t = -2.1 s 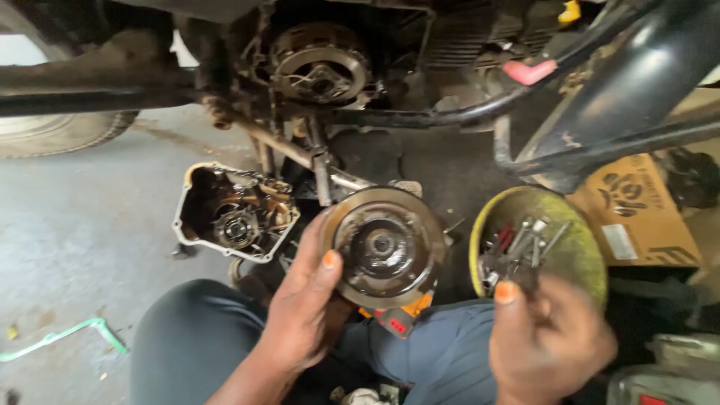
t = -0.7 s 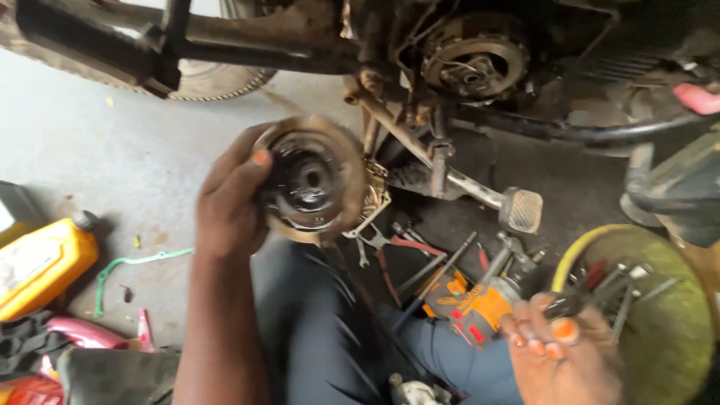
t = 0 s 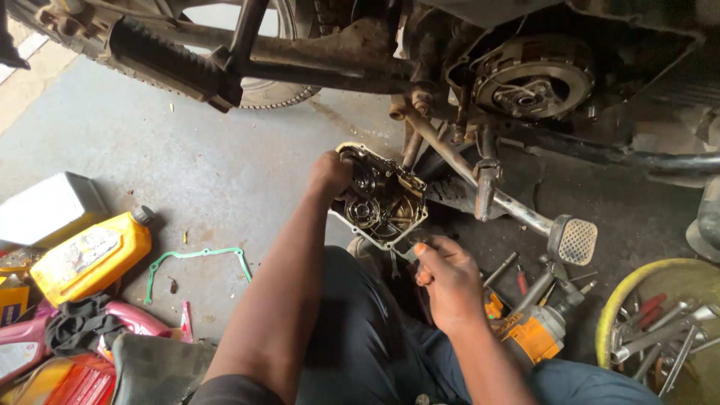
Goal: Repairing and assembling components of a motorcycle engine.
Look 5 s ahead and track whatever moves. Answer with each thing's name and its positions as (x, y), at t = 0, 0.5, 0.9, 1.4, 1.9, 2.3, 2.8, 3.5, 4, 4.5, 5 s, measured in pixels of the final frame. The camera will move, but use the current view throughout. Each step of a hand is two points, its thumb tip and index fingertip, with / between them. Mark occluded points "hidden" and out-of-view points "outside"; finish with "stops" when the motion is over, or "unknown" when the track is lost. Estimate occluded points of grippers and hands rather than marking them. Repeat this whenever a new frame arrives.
small dark metal gear: (455, 231) (393, 192) hidden hidden hidden hidden hidden hidden hidden hidden hidden
orange cordless impact wrench: (531, 333) (531, 333) (531, 333) (531, 333) (531, 333) (531, 333) (531, 333) (531, 333) (531, 333) (531, 316) (622, 293)
left hand: (345, 162)/(343, 165) (343, 155)/(332, 155) (340, 144)/(326, 150) (392, 146)/(375, 143) outside outside outside/(524, 391) outside outside outside outside/(474, 398)
right hand: (420, 248)/(421, 243) (392, 193)/(400, 194) (415, 222)/(425, 215) outside outside outside/(540, 392) outside/(534, 402) (523, 398)/(523, 390) (522, 389)/(521, 383) (519, 312)/(563, 310) (654, 288)/(645, 277)

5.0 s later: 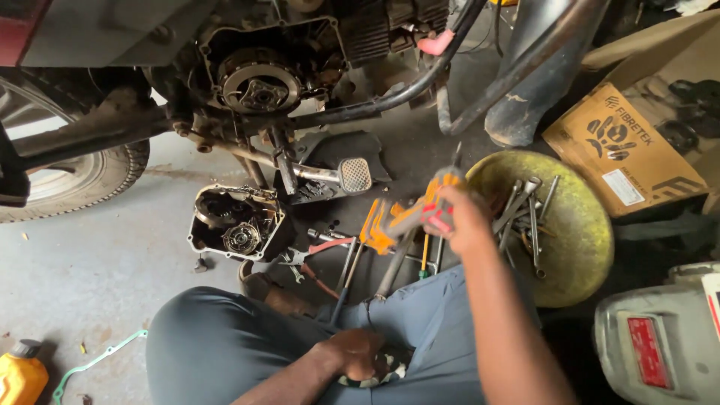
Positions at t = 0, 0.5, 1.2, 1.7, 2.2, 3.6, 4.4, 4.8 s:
white and green rag: (385, 369) (386, 374) (397, 387) (370, 380) (335, 371) stops
orange cordless impact wrench: (433, 206) (443, 154) (446, 168) (439, 155) stops
blue T-handle socket wrench: (349, 281) (349, 281) (349, 281) (359, 278) hidden (312, 197) (322, 205) (325, 207)
left hand: (385, 372)/(377, 348) (369, 372)/(383, 365) (393, 398)/(392, 388) unknown
right hand: (439, 191)/(441, 186) (435, 149)/(439, 146) (417, 189)/(443, 179) (354, 277)/(356, 279) unknown

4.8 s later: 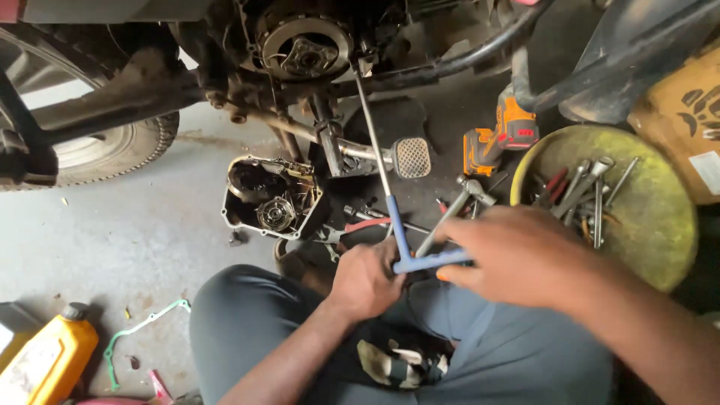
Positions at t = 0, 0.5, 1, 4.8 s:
blue T-handle socket wrench: (387, 189) (404, 184) (399, 190) (385, 178)
left hand: (409, 276)/(404, 258) (416, 196)/(426, 197) (404, 192)/(416, 190) (390, 176)/(405, 191)
right hand: (445, 267)/(438, 238) (403, 305)/(418, 258) (408, 306)/(411, 262) unknown

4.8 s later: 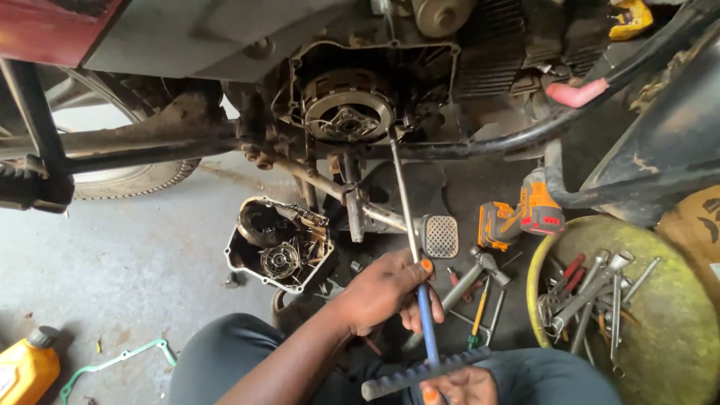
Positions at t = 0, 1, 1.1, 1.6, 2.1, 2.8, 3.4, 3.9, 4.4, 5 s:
blue T-handle socket wrench: (416, 259) (417, 270) (419, 275) (446, 315) (407, 286) (456, 261) (425, 248) (409, 252) (406, 250) (411, 242)
left hand: (426, 262)/(438, 279) (398, 150)/(391, 144) (398, 154)/(392, 145) (357, 170)/(364, 170) (274, 176)/(289, 174) (318, 150)/(334, 141) (358, 145)/(361, 130) (362, 146)/(361, 134) (364, 150)/(365, 136) (378, 137)/(374, 125)

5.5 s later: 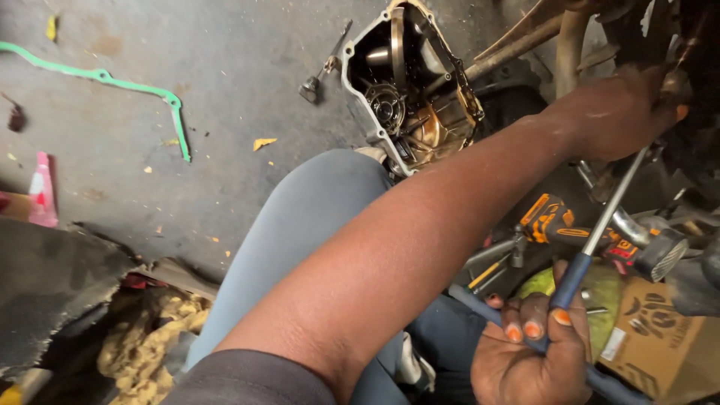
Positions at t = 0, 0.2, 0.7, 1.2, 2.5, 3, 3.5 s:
blue T-handle socket wrench: (592, 242) (595, 234) (571, 234) (528, 248) (538, 235) (532, 215) (527, 197)
left hand: (688, 108)/(669, 72) (688, 101)/(670, 71) (644, 117)/(618, 72) (645, 140)/(626, 114) (664, 132)/(619, 96) unknown
right hand: (562, 317)/(553, 273) (566, 307)/(553, 266) (561, 313)/(545, 255) (488, 303)/(491, 264) (468, 282)/(520, 247) unknown

